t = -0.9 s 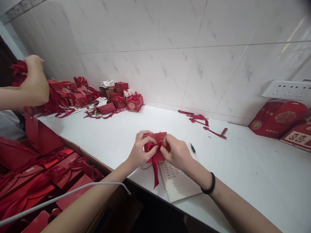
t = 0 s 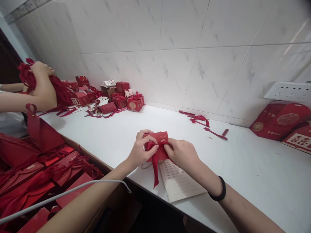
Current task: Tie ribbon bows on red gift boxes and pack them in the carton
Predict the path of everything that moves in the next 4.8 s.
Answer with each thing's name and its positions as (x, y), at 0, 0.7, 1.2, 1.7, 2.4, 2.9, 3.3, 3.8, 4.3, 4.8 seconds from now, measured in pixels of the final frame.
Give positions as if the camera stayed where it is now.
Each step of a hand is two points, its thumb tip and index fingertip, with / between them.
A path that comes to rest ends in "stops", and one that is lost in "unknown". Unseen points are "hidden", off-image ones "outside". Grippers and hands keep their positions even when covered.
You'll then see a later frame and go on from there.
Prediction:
right hand: (168, 145)/(172, 151) (166, 145)/(165, 144) (168, 143)/(168, 145) (170, 143)/(173, 146) (168, 145)/(169, 146) (167, 144)/(171, 146) (168, 142)/(173, 150) (170, 142)/(172, 144) (171, 142)/(174, 150) (164, 135)/(171, 151)

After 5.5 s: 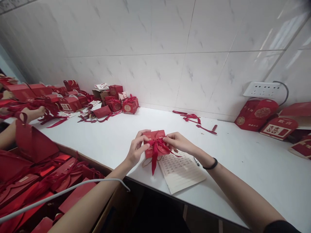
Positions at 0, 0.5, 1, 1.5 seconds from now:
left hand: (148, 145)/(148, 147) (148, 143)/(148, 143) (147, 144)/(145, 147) (145, 140)/(143, 143)

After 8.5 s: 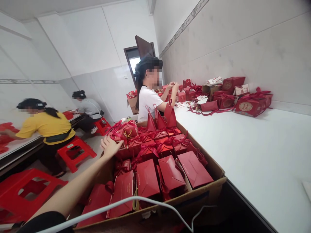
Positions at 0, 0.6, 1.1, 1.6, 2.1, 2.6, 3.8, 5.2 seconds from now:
left hand: (122, 139)/(108, 135) (116, 140)/(102, 136) (176, 122)/(182, 110) outside outside outside outside unknown

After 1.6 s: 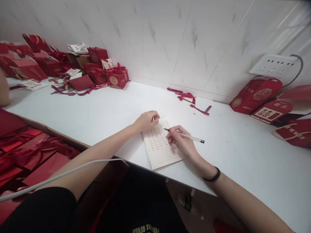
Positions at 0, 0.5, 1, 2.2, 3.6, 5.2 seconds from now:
black and clear pen: (185, 136) (186, 142) (185, 142) (187, 142) (148, 104) hidden
left hand: (156, 119)/(158, 120) (158, 134)/(159, 125) (158, 134)/(160, 126) (158, 135)/(160, 126) (183, 155)/(189, 140) unknown
right hand: (173, 128)/(172, 132) (167, 138)/(176, 144) (169, 141)/(179, 145) (171, 140)/(180, 144) (148, 115)/(146, 115) unknown

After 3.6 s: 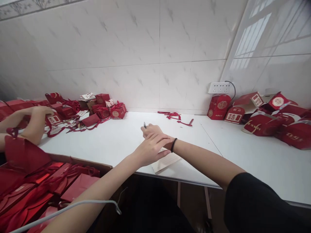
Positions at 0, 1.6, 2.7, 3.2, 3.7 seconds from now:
black and clear pen: (145, 126) hidden hidden hidden (119, 147)

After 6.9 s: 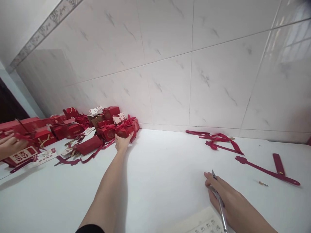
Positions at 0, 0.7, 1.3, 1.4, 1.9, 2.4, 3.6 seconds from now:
black and clear pen: (220, 204) (219, 198) outside outside (185, 229) outside outside
red gift box with gold emblem and red cord: (126, 131) (126, 165) outside outside outside hidden hidden
left hand: (131, 134)/(115, 134) (130, 171)/(118, 157) outside/(109, 206) outside/(108, 209) outside/(108, 209) outside/(109, 206) outside
right hand: (212, 191)/(201, 174) (209, 190)/(205, 186) outside outside (164, 217)/(170, 183) outside outside

